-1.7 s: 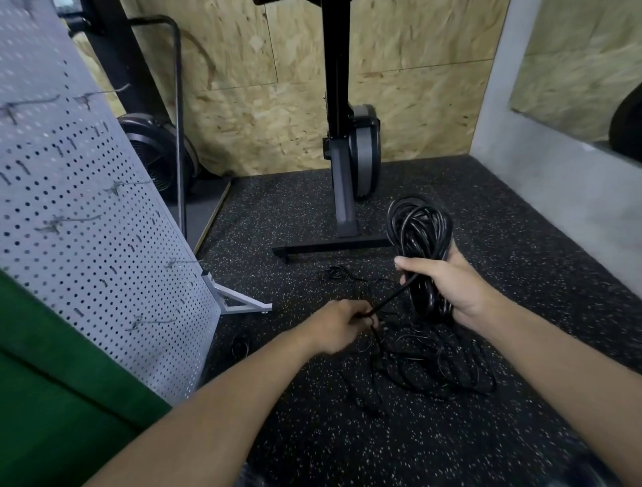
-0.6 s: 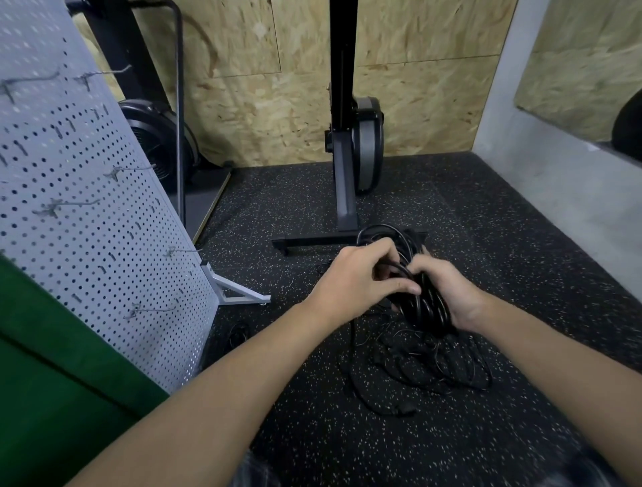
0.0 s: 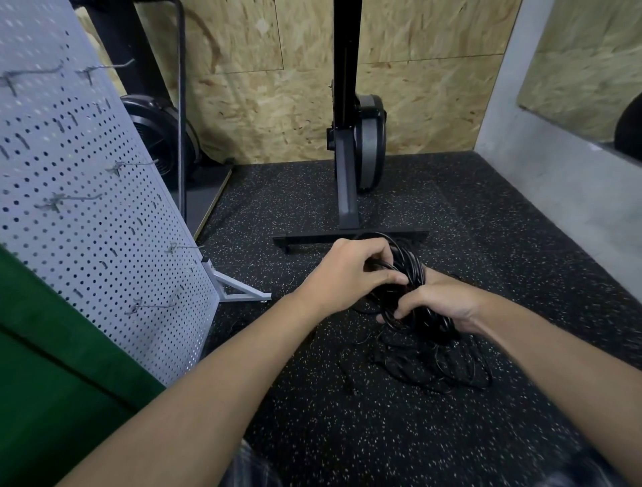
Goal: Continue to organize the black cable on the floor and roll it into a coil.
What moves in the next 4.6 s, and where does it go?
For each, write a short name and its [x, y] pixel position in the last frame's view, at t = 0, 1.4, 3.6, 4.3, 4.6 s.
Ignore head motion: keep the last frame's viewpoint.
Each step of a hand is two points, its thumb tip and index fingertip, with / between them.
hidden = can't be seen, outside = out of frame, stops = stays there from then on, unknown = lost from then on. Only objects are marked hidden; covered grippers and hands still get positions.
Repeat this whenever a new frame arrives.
thick black coiled cable: [411, 281] [340, 337] [355, 267] [440, 256] [404, 288]
left hand: [403, 278]/[383, 273] [376, 279]/[355, 287] [347, 305]/[334, 286] [374, 300]/[356, 305] [412, 271]/[396, 272]
right hand: [397, 318]/[382, 281] [372, 373]/[346, 335] [375, 313]/[370, 254] [451, 281]/[465, 264] [427, 306]/[424, 286]

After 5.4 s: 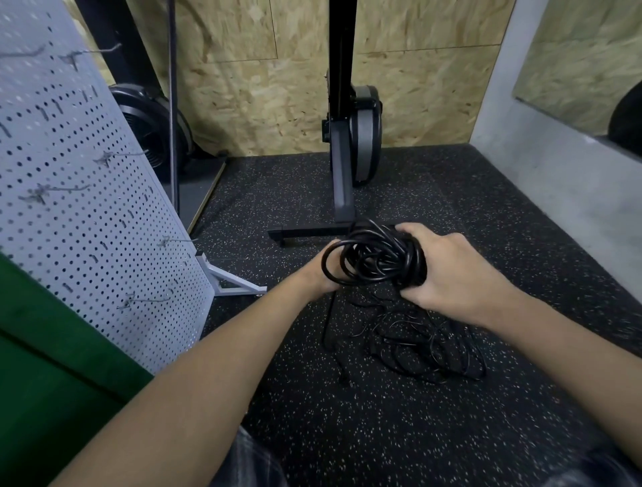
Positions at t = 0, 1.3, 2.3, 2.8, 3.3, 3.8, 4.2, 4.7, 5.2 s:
thick black coiled cable: [381, 257] [388, 321] [388, 239] [407, 278] [375, 303] [397, 249] [401, 248] [405, 246] [398, 257]
left hand: [356, 264]/[368, 269] [411, 296]/[394, 279] [378, 266]/[378, 290] [386, 281]/[375, 282] [361, 273]/[360, 276] [385, 276]/[392, 288] [375, 276]/[375, 281] [382, 244]/[369, 241] [373, 246]/[378, 260]
right hand: [398, 287]/[390, 237] [418, 326]/[412, 313] [394, 264]/[397, 223] [418, 299]/[425, 270] [396, 333]/[384, 302] [395, 274]/[405, 242] [407, 272]/[414, 233] [413, 274]/[417, 234] [402, 280]/[397, 229]

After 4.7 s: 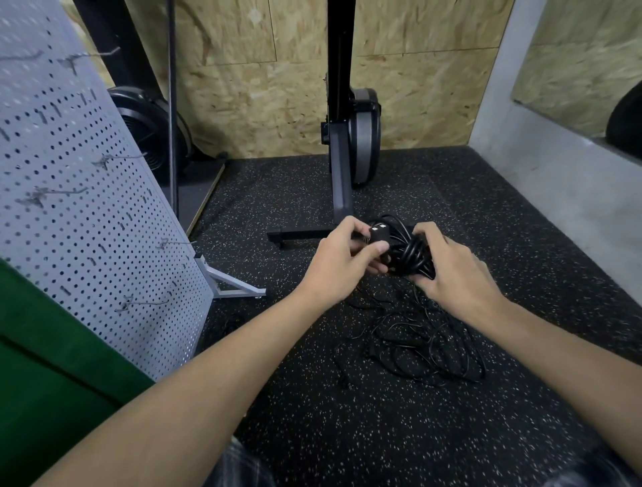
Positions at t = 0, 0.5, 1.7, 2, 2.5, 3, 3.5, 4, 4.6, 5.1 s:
thick black coiled cable: [403, 249] [395, 259] [393, 283] [392, 290] [384, 285] [386, 305] [380, 303] [394, 291] [402, 292] [389, 294]
left hand: [380, 246]/[367, 244] [371, 249]/[376, 263] [374, 265]/[375, 276] [377, 275]/[377, 285] [367, 272]/[356, 287] [368, 275]/[361, 292] [371, 278]/[356, 291] [379, 278]/[384, 255] [375, 272]/[386, 249] [373, 279]/[367, 274]
right hand: [411, 277]/[415, 236] [400, 282]/[395, 232] [379, 300]/[379, 264] [389, 318]/[380, 269] [385, 307]/[375, 265] [381, 282]/[371, 274] [383, 283]/[371, 273] [392, 261]/[387, 257] [397, 261]/[389, 252] [385, 274]/[378, 256]

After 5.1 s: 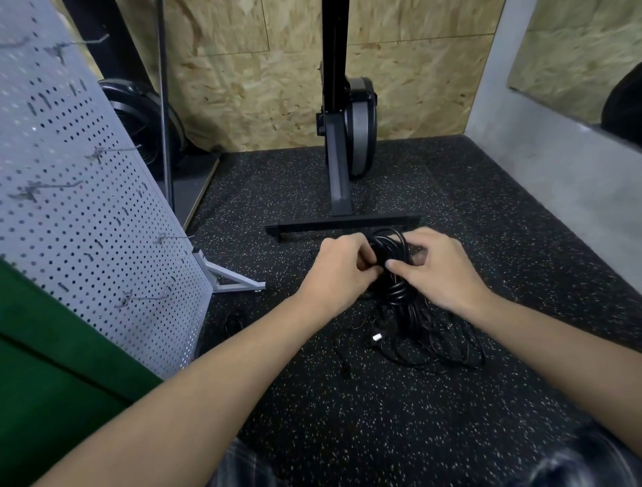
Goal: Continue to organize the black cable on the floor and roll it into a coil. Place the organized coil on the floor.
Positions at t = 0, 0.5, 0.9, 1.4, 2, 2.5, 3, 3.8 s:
thick black coiled cable: [395, 281] [386, 291] [359, 289] [295, 298] [251, 332] [269, 340] [274, 343] [274, 343]
loose black power cable: [423, 345] [423, 345] [423, 345] [423, 345] [423, 345] [423, 345] [423, 345] [381, 292]
left hand: [376, 268]/[370, 263] [369, 258]/[353, 254] [346, 290]/[346, 266] [297, 300]/[286, 282] [261, 308]/[254, 312] [277, 319]/[270, 305] [350, 337]/[348, 320] [368, 335]/[366, 337]
right hand: [388, 263]/[381, 245] [384, 271]/[376, 257] [362, 285]/[364, 262] [307, 303]/[309, 269] [304, 337]/[294, 305] [332, 348]/[331, 323] [376, 356]/[375, 334] [364, 320]/[363, 324]

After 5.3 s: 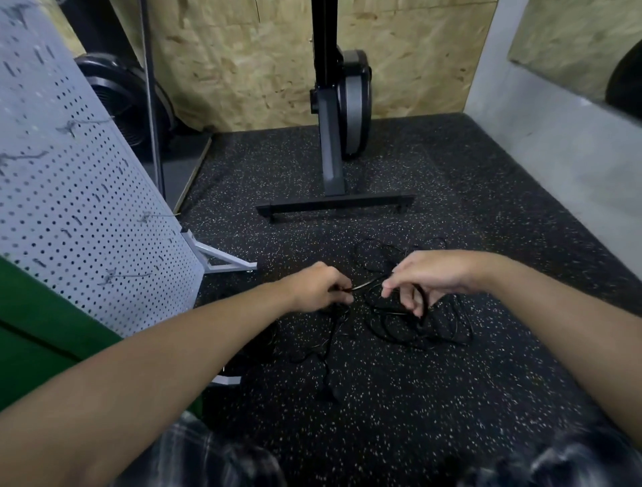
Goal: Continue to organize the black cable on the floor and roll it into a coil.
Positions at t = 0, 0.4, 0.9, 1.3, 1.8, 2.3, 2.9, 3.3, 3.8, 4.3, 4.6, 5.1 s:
loose black power cable: [376, 291] [369, 313] [375, 329] [367, 321] [353, 259] [367, 254] [358, 255] [360, 250] [352, 240] [372, 237] [370, 236] [354, 227]
left hand: [352, 298]/[347, 302] [324, 315]/[338, 321] [348, 322]/[341, 311] [354, 312]/[350, 299] [352, 244]/[343, 239] [364, 232]/[369, 239] [349, 213]/[334, 237] [356, 223]/[342, 247] [336, 202]/[325, 212] [325, 211]/[330, 226] [384, 270]/[382, 268] [376, 244]/[369, 262]
right hand: [388, 284]/[387, 299] [390, 300]/[392, 317] [391, 327]/[395, 335] [390, 321]/[390, 321] [386, 285]/[381, 268] [363, 228]/[365, 220] [360, 245]/[358, 237] [352, 243]/[355, 233] [353, 241]/[352, 232] [378, 214]/[374, 211] [385, 198]/[380, 199] [369, 181]/[363, 183]

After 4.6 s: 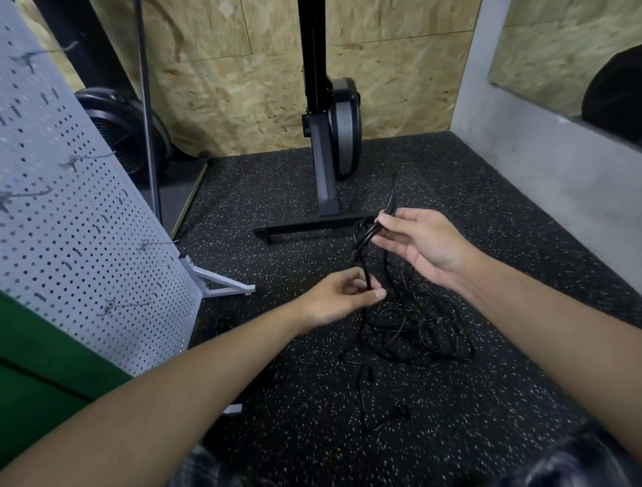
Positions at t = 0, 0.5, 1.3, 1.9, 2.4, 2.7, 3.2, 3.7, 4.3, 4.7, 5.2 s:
loose black power cable: [367, 256] [351, 248] [364, 259] [353, 264] [353, 270] [350, 265] [345, 265] [346, 269] [354, 291] [348, 291] [335, 294]
left hand: [383, 290]/[380, 288] [373, 264]/[367, 282] [367, 264]/[350, 246] [364, 276]/[343, 259] [356, 279]/[349, 259] [362, 272]/[352, 255] [349, 273]/[341, 272] [331, 302]/[340, 304] [345, 292]/[352, 293] [335, 294]/[344, 287] [319, 324]/[323, 327]
right hand: [380, 220]/[375, 221] [363, 206]/[358, 208] [395, 221]/[382, 216] [402, 226]/[390, 224] [410, 267]/[421, 238] [366, 282]/[366, 277] [377, 261]/[374, 268] [377, 241]/[381, 265] [385, 308]/[382, 266] [352, 318]/[352, 302] [366, 285]/[368, 300]

